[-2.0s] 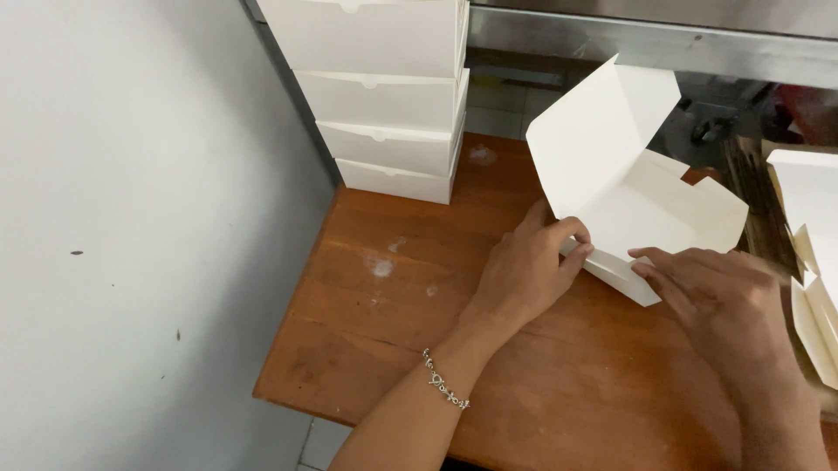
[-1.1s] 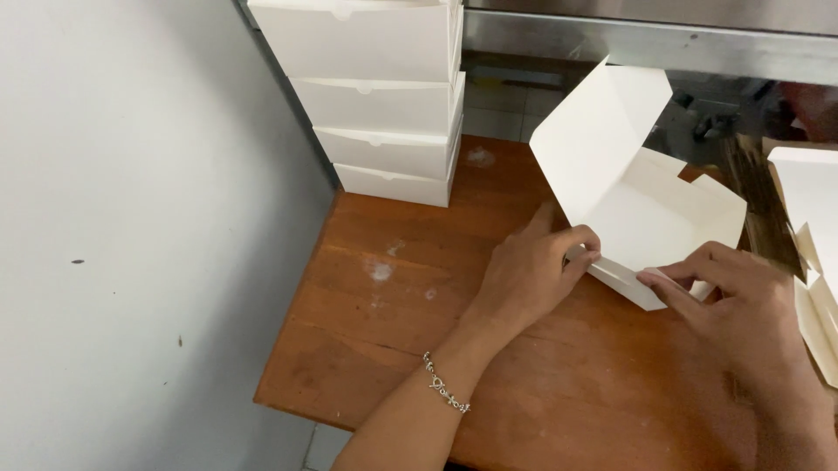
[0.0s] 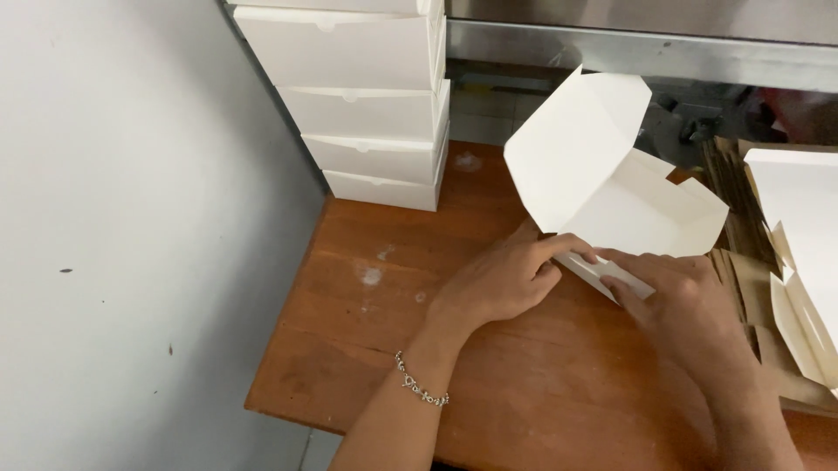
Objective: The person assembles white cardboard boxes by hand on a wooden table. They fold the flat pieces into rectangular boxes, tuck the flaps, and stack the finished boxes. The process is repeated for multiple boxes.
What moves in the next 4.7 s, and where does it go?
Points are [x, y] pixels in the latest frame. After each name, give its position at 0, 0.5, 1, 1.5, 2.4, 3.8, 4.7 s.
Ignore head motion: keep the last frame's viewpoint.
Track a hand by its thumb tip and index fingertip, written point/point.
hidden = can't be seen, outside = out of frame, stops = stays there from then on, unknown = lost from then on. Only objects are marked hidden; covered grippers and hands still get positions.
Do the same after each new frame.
white cardboard box: [610, 204] [601, 204] [596, 205] [599, 206] [591, 203] [582, 200] [594, 196]
left hand: [547, 266]/[590, 262] [554, 255]/[562, 256] [565, 248]/[554, 249] [572, 246]/[563, 246] [558, 241]/[560, 248] [548, 242]/[564, 247] [548, 247]/[582, 239]
right hand: [607, 279]/[602, 252] [608, 277]/[608, 237] [615, 273]/[618, 269] [610, 275]/[618, 265] [595, 285]/[602, 257] [586, 274]/[583, 267] [631, 288]/[636, 279]

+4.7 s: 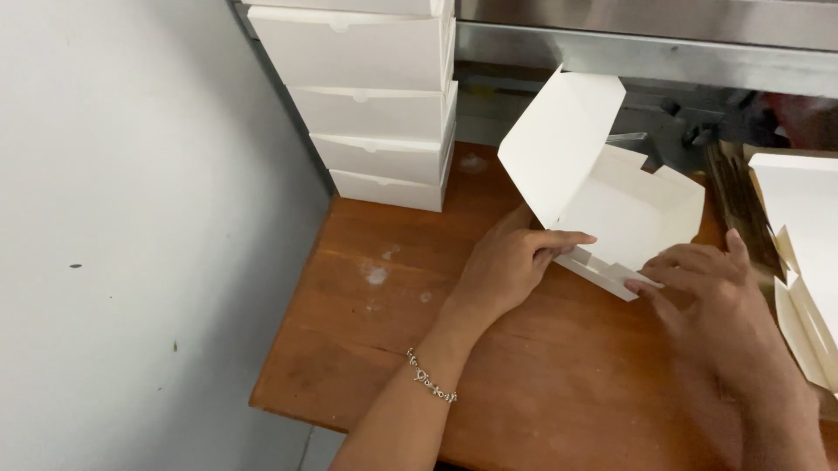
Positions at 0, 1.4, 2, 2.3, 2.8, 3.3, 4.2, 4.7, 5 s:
white cardboard box: [602, 198] [608, 244] [647, 207] [610, 200] [600, 216] [586, 217] [624, 217] stops
left hand: [556, 247]/[590, 239] [527, 227]/[571, 227] [629, 294]/[613, 263] [584, 269]/[587, 276] [584, 274]/[584, 284] [571, 268]/[576, 277] [584, 269]/[580, 267] [583, 265]/[581, 257] [583, 261]/[585, 240]
right hand: [638, 289]/[643, 281] [727, 238]/[762, 198] [755, 252]/[809, 251] [708, 279]/[704, 235] [694, 269]/[675, 218] [599, 277]/[607, 221] [640, 276]/[624, 241] [649, 268]/[646, 236] [648, 266]/[636, 240]

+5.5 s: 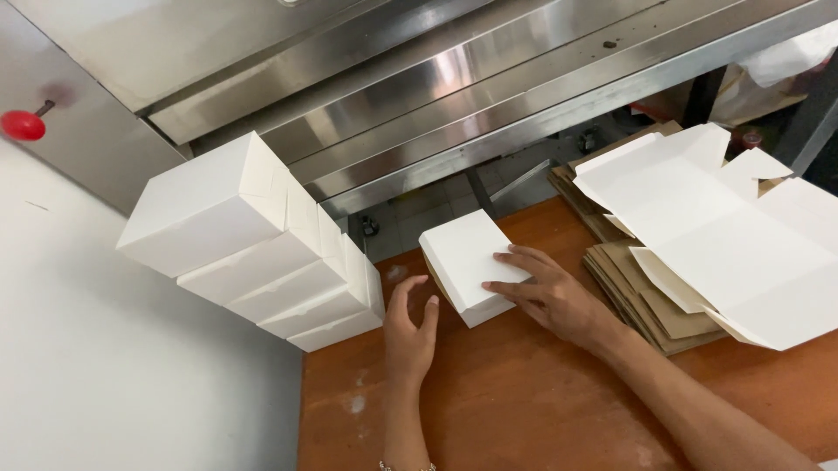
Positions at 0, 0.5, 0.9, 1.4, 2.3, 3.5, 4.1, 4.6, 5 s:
left hand: [435, 299]/[427, 277] [429, 291]/[410, 265] [427, 276]/[411, 253] [420, 278]/[404, 255] [437, 290]/[411, 263] [434, 293]/[410, 265] [424, 297]/[438, 288] [438, 333]/[439, 277] [459, 338]/[446, 284]
right hand: [510, 295]/[487, 287] [514, 290]/[488, 286] [504, 298]/[483, 283] [500, 301]/[484, 286] [502, 307]/[505, 281] [508, 307]/[496, 286] [554, 268]/[525, 269] [563, 261]/[530, 262] [536, 265]/[521, 251]

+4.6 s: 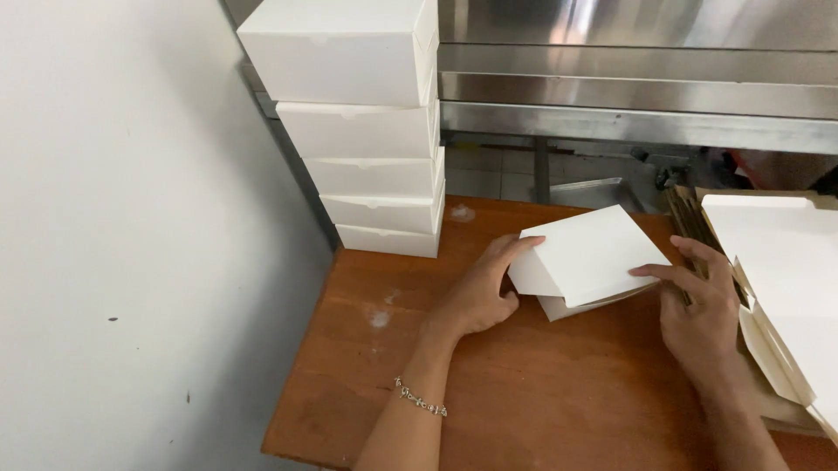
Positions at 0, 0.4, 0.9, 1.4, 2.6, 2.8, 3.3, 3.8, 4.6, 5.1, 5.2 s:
white cardboard box: [589, 259] [586, 259] [583, 259] [583, 257] [582, 251] [583, 250] [578, 249] [577, 244] [577, 247] [580, 251] [580, 253]
left hand: [511, 295]/[540, 240] [532, 310]/[544, 250] [541, 280]/[552, 254] [540, 272]/[549, 267] [566, 298]/[585, 272] [577, 308]/[587, 274] [574, 299]/[583, 276] [533, 272]/[556, 263] [544, 270]/[552, 263] [548, 279]/[543, 231] [541, 275]/[548, 237]
right hand: [676, 285]/[641, 271] [645, 277]/[634, 254] [589, 327]/[624, 242] [589, 320]/[631, 232] [580, 315]/[614, 248] [579, 313]/[616, 246] [587, 300]/[637, 228] [637, 274]/[656, 230] [620, 281]/[624, 265] [625, 288]/[627, 266] [626, 288]/[628, 266]

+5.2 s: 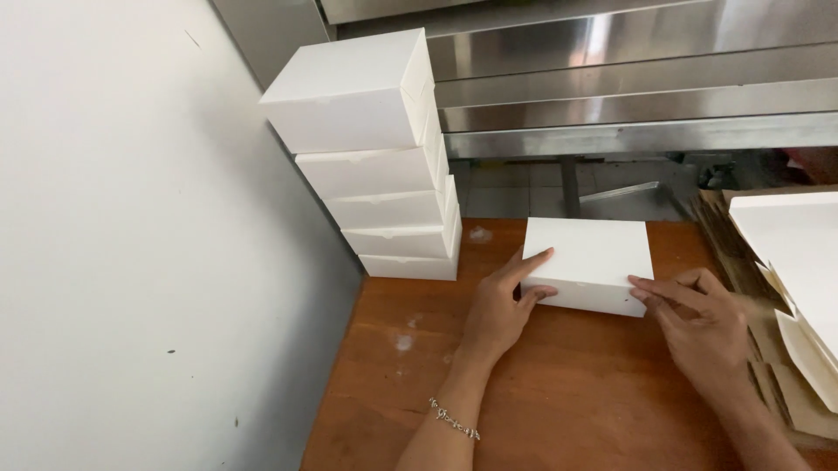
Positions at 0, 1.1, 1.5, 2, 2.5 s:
white cardboard box: [587, 264] outside outside [330, 15] [332, 19]
left hand: [548, 288]/[551, 250] [311, 90]/[281, 20] [225, 28]/outside [263, 50]/[259, 1] [255, 54]/outside
right hand: [639, 296]/[638, 274] [648, 294]/[635, 292] stops

